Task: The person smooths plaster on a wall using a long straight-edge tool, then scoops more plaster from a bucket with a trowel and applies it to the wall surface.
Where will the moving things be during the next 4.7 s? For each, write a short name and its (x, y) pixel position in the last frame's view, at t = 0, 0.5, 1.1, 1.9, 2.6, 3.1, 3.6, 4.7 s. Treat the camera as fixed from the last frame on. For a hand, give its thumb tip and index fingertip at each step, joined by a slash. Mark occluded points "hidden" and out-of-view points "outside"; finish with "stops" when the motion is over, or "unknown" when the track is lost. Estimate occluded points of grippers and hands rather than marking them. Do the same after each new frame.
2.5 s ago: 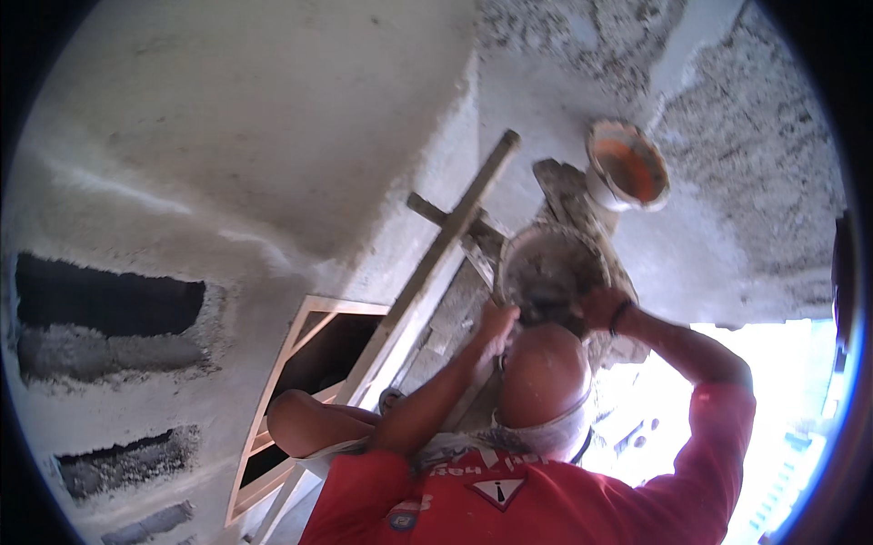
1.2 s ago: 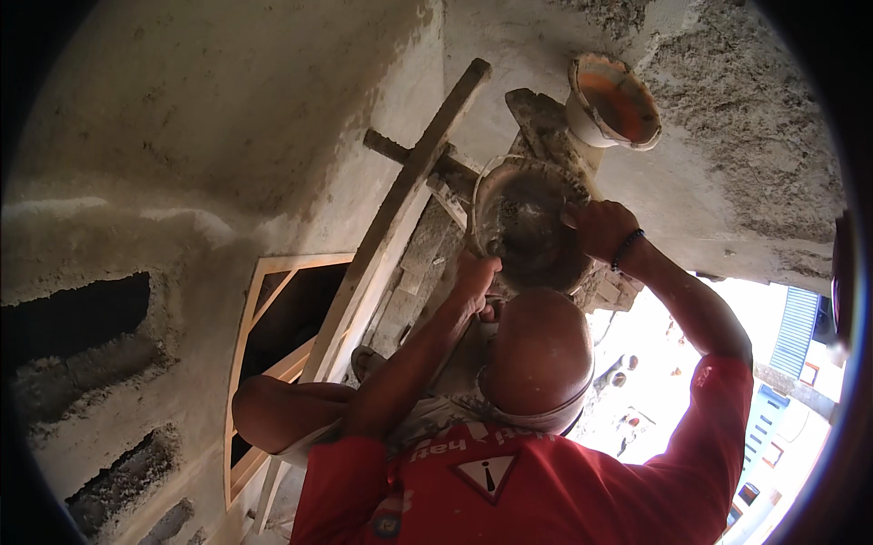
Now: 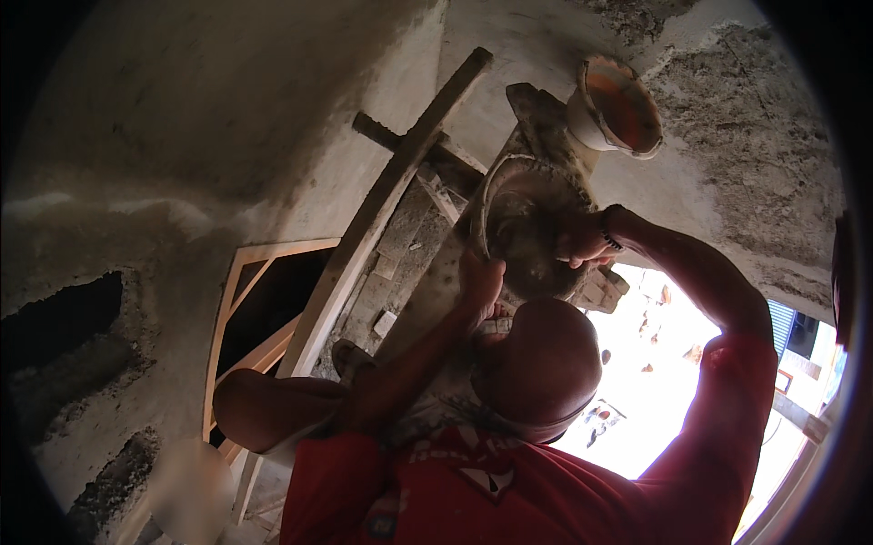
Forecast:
plaster-coated bucket: (535, 228) (533, 197) (664, 46) hidden hidden hidden hidden outside
wooden-handled trowel: (552, 245) (580, 195) hidden hidden hidden hidden hidden outside
left hand: (501, 264)/(487, 233) (497, 260)/(479, 234) (486, 183)/(340, 32) unknown
right hand: (574, 261)/(574, 259) (597, 218)/(589, 206) unknown

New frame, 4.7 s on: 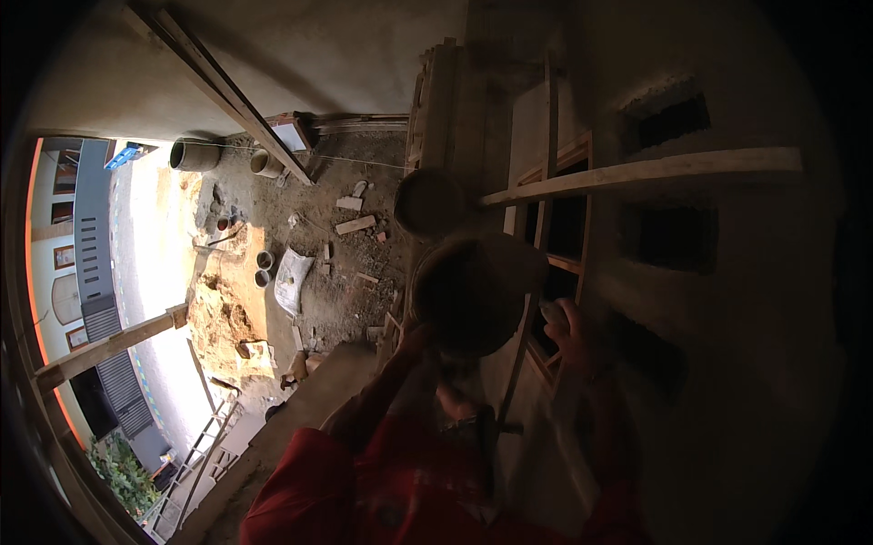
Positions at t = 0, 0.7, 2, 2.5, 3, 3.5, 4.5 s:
plaster-coated bucket: (468, 296) (367, 275) (364, 274) (367, 269) (366, 272) (370, 265) (377, 259)
wooden-handled trowel: (532, 289) (444, 206) (432, 220) stops
left hand: (431, 325)/(436, 320) (355, 307)/(349, 299) (354, 303)/(349, 294) (357, 300)/(353, 289) (354, 302)/(348, 293) (356, 295)/(352, 287) (366, 288)/(362, 278)
right hand: (548, 322)/(554, 303) (453, 202)/(455, 201) (437, 229)/(444, 220) (432, 226)/(435, 226) (432, 221)/(441, 213) (432, 226)/(440, 217) (434, 227)/(437, 221)

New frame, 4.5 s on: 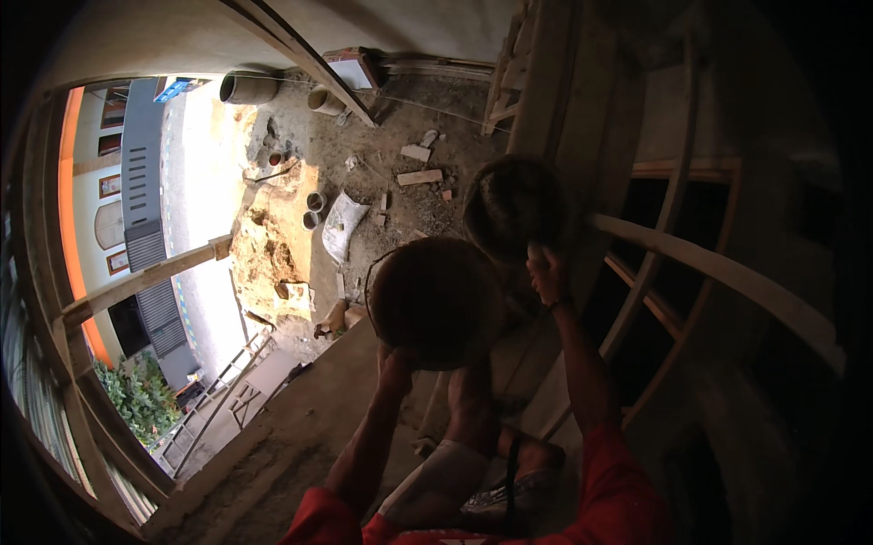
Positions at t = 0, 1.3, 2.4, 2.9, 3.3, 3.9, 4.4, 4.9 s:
plaster-coated bucket: (435, 302) (615, 452) outside outside outside outside outside outside
wooden-handled trowel: (532, 243) hidden hidden hidden outside outside outside outside
left hand: (410, 349)/(408, 327) (548, 472)/(555, 457) outside outside outside outside outside outside
right hand: (529, 261)/(533, 249) (630, 527)/(630, 514) outside outside outside outside outside outside

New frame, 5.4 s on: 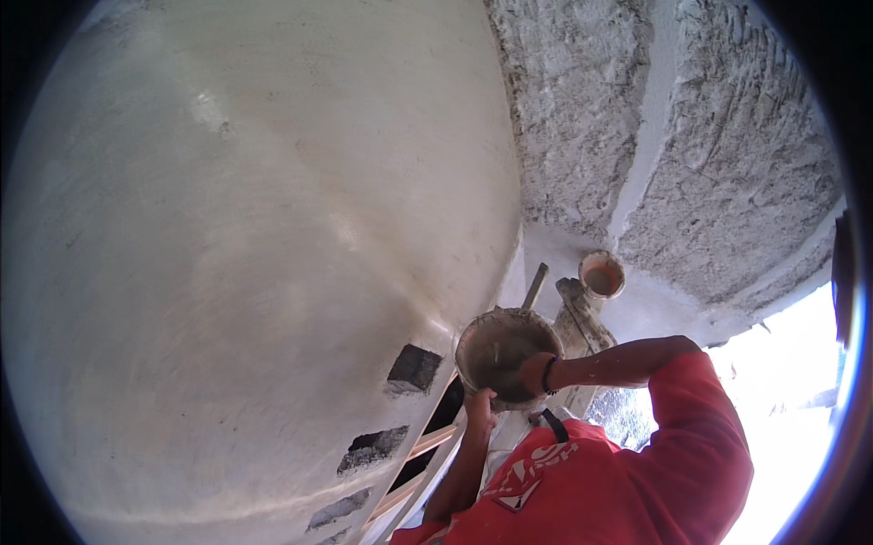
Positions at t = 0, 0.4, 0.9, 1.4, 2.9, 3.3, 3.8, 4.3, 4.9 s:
plaster-coated bucket: (509, 358) (509, 356) (515, 353) (524, 351) (547, 369) (562, 370) (557, 373) (545, 364) (537, 362)
wooden-handled trowel: (510, 379) (510, 345) (517, 350) (536, 352) (559, 371) (569, 343) (552, 369) (550, 376) (559, 360)
left hand: (492, 394)/(486, 385) (492, 391)/(482, 378) (493, 386)/(487, 374) (496, 384)/(490, 369) (507, 387)/(503, 364) (525, 387)/(523, 369) (524, 394)/(515, 373) (513, 390)/(500, 370) (506, 387)/(505, 362)
right hand: (533, 385)/(533, 384) (532, 350)/(532, 347) (538, 346)/(536, 342) (555, 360)/(552, 359) (551, 396)/(550, 392) (574, 381)/(573, 376) (573, 397)/(573, 396) (566, 394)/(566, 388) (580, 374)/(582, 374)

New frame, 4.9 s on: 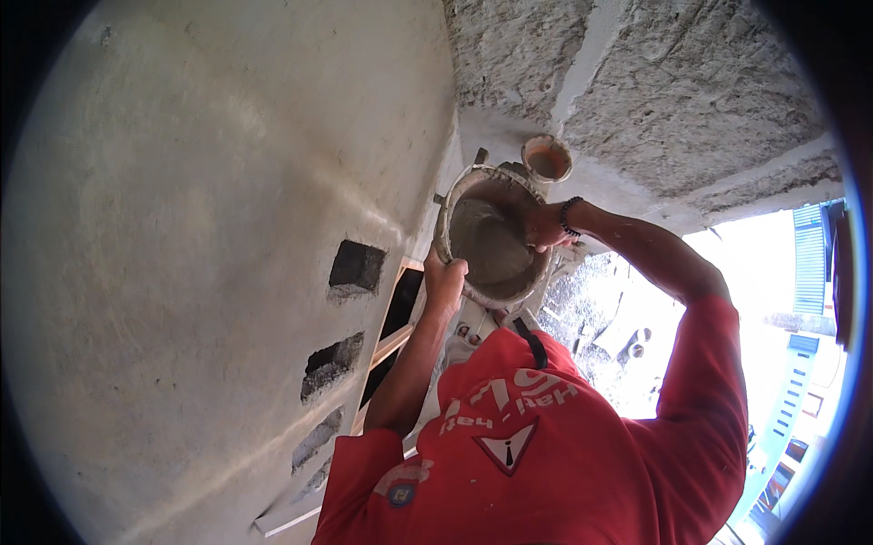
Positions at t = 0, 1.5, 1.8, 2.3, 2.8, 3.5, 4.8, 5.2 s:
plaster-coated bucket: (495, 237) (446, 196) (445, 212) (429, 249) (474, 241) (504, 215) (443, 227) (442, 227)
wooden-handled trowel: (518, 234) (518, 137) (622, 24) outside (515, 202) (523, 250) outside (506, 74)
left hand: (464, 267)/(458, 239) (429, 240)/(412, 220) (423, 253)/(413, 244) (412, 292)/(400, 281) (441, 271)/(429, 246) (464, 240)/(454, 212) (422, 264)/(408, 248) (422, 261)/(413, 253)
right hand: (544, 249)/(546, 249) (539, 166)/(522, 159) (614, 35)/(600, 22) outside (546, 238)/(544, 223) (538, 250)/(529, 257) outside (533, 124)/(523, 113)

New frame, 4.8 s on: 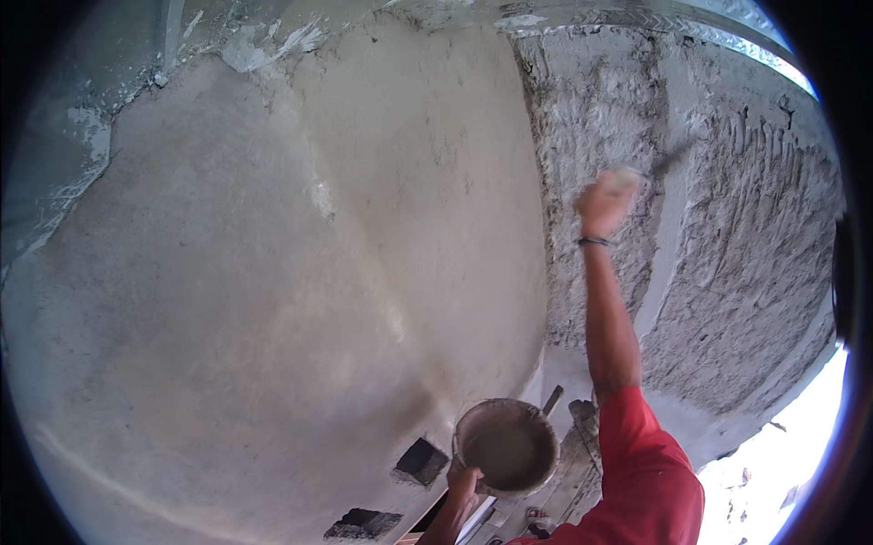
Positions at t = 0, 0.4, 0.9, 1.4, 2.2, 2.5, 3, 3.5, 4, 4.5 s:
plaster-coated bucket: (505, 447) (504, 447) (545, 444) (549, 440) (544, 411) (551, 396) (571, 354) (554, 371) (563, 380) (594, 376)
wooden-handled trowel: (647, 172) (572, 334) (562, 433) (554, 459) (568, 415) (587, 379) (669, 272) (671, 171) (605, 303) (603, 376)
left hand: (479, 471)/(472, 456) (480, 469)/(475, 462) (512, 459)/(513, 442) (515, 458)/(514, 440) (518, 436)/(512, 423) (529, 420)/(520, 404) (553, 379)/(545, 370) (538, 396)/(528, 383) (545, 402)/(534, 393) (571, 390)/(568, 377)
right hand: (605, 175)/(613, 175) (585, 374)/(580, 365) (574, 445)/(577, 446) (567, 465)/(567, 469) (580, 430)/(571, 430) (595, 395)/(584, 390) (667, 283)/(660, 281) (639, 167)/(646, 169) (622, 321)/(615, 314) (618, 396)/(619, 398)

